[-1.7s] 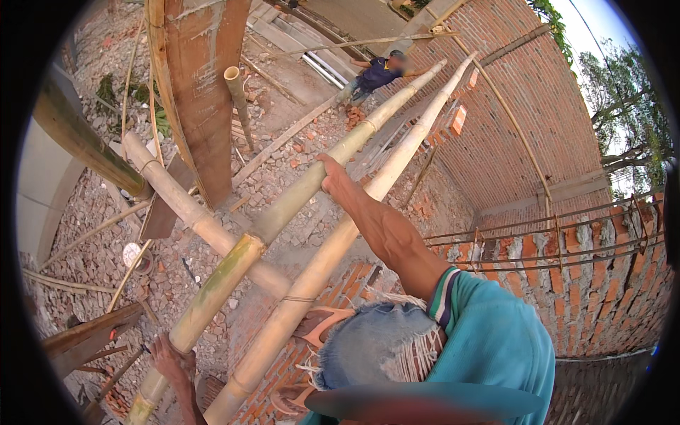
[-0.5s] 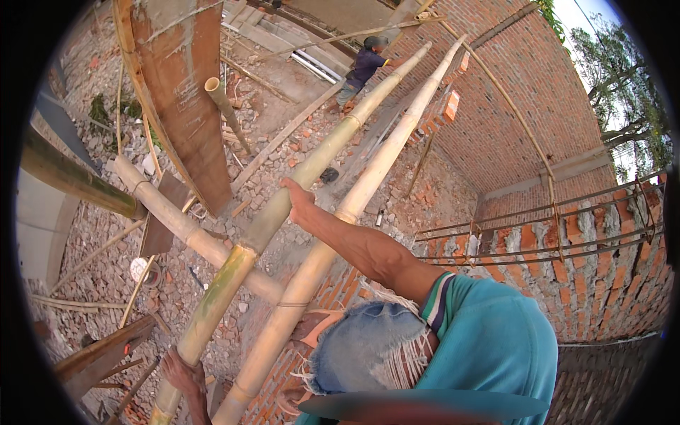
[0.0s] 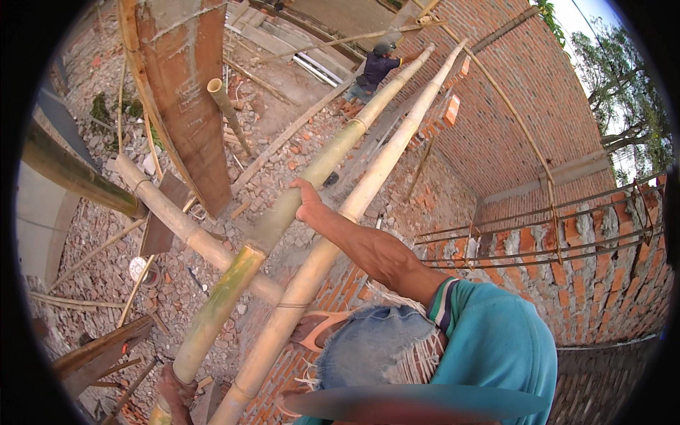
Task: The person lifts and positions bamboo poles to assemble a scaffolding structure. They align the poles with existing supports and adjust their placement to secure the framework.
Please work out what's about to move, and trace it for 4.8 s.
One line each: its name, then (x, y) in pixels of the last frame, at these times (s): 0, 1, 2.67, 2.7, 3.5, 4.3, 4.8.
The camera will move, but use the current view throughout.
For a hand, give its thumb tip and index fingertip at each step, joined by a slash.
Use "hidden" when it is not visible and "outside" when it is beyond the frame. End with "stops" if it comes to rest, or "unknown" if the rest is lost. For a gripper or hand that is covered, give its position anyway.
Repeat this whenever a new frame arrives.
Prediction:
long green bamboo pole: (252, 253) (281, 242) (283, 240) (283, 238) (274, 235) (276, 243) (198, 350)
left hand: (186, 380)/(174, 369) (207, 385)/(191, 371) (211, 357)/(188, 338) (212, 354)/(188, 334) (243, 312)/(207, 280) (234, 346)/(201, 324) (216, 370)/(185, 361)
right hand: (289, 182)/(290, 184) (296, 193)/(308, 205) (344, 141)/(338, 147) (347, 137)/(341, 143) (305, 168)/(305, 172) (295, 226)/(288, 192) (305, 218)/(280, 205)

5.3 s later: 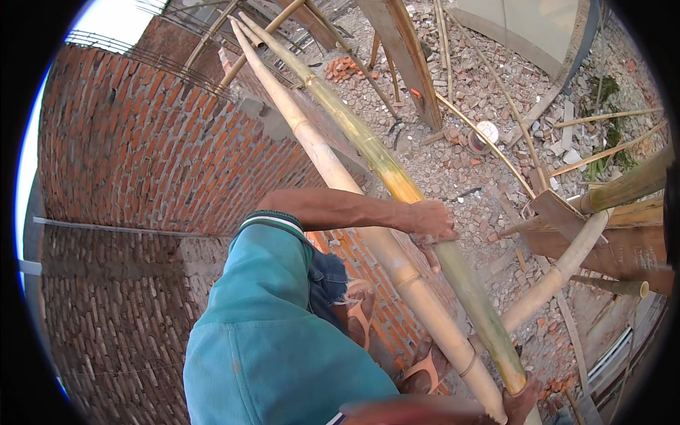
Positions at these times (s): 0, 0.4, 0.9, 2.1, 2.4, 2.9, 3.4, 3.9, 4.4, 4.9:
long green bamboo pole: (446, 251) (451, 257) (453, 262) (494, 337) (496, 337) (495, 330) (498, 331) (486, 317) (460, 251) (461, 256)
left hand: (429, 272)/(442, 234) (431, 273)/(440, 237) (434, 277)/(440, 241) (435, 237)/(445, 216) (433, 247)/(445, 224) (424, 249)/(443, 218) (415, 243)/(440, 213) (425, 231)/(444, 220) (434, 239)/(462, 229) (436, 242)/(456, 232)
right hand: (508, 392)/(528, 374) (510, 350)/(519, 343) (507, 344)/(510, 346) (495, 353)/(518, 348) (492, 354)/(517, 350) (489, 350)/(518, 344) (501, 353)/(520, 355) (489, 357)/(521, 354) (501, 361)/(532, 356) (502, 360)/(532, 356)

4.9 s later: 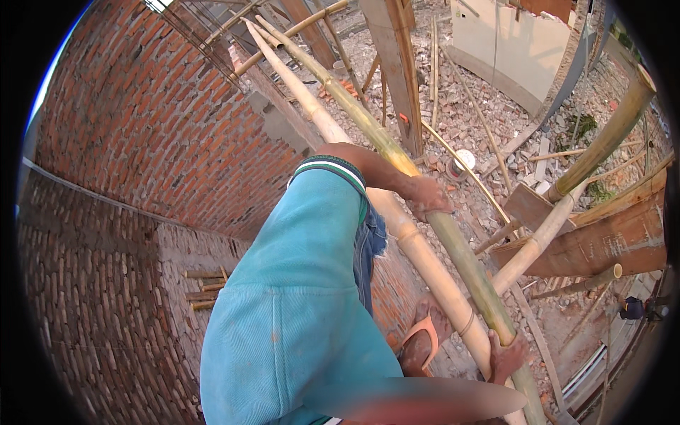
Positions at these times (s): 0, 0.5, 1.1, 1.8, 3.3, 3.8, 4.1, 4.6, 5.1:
long green bamboo pole: (448, 234) (489, 305) (480, 294) (488, 300) (489, 302) (490, 301) (480, 294) (478, 292) (477, 290)
left hand: (427, 220)/(444, 212) (417, 206)/(438, 196) (413, 205)/(435, 196) (411, 200)/(437, 184) (414, 215)/(430, 204) (406, 200)/(425, 195) (398, 202)/(417, 196) (404, 210)/(421, 202) (402, 207)/(416, 199)
right hand: (491, 336)/(519, 330) (482, 325)/(510, 326) (481, 325)/(510, 323) (484, 322)/(511, 324) (486, 320)/(513, 326) (482, 327)/(506, 330) (477, 325)/(500, 330) stops

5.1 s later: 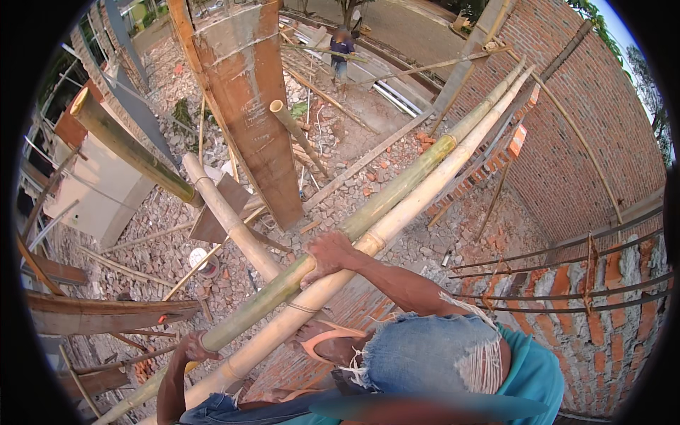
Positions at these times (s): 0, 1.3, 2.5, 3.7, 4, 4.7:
long green bamboo pole: (283, 287) (297, 276) (294, 277) (301, 269) (249, 311) (239, 317)
left hand: (220, 361)/(213, 346) (221, 361)/(217, 344) (220, 362)/(217, 342) (220, 362)/(217, 339) (231, 352)/(227, 337) (230, 351)/(228, 334)
right hand: (308, 285)/(315, 254) (326, 229)/(335, 220) (326, 229)/(335, 224) (327, 228)/(335, 224) (339, 217)/(348, 214) (343, 212)/(353, 204)

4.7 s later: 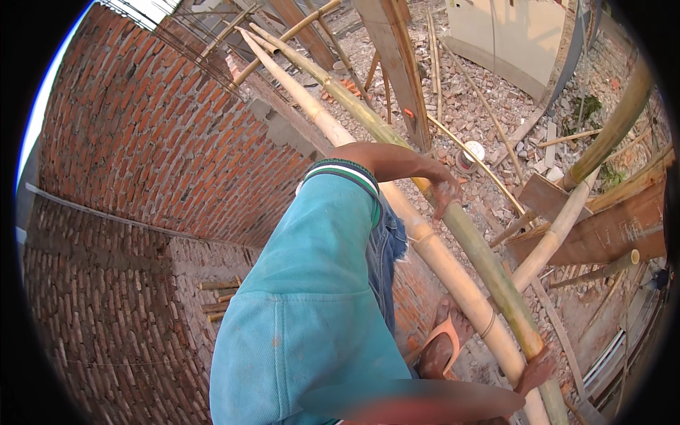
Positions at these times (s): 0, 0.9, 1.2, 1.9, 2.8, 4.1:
long green bamboo pole: (465, 234) (465, 235) (467, 235) (495, 287) (495, 285) (496, 293)
left hand: (431, 223)/(446, 219) (433, 223)/(448, 220) (432, 224)/(448, 220) (419, 215)/(434, 207) stops

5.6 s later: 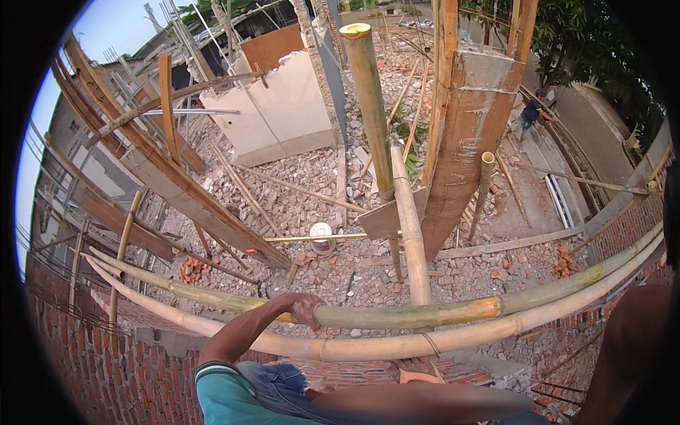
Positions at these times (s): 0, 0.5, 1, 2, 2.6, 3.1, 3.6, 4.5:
long green bamboo pole: (393, 317) (392, 317) (391, 314) (412, 313) (414, 313) (400, 314) stops

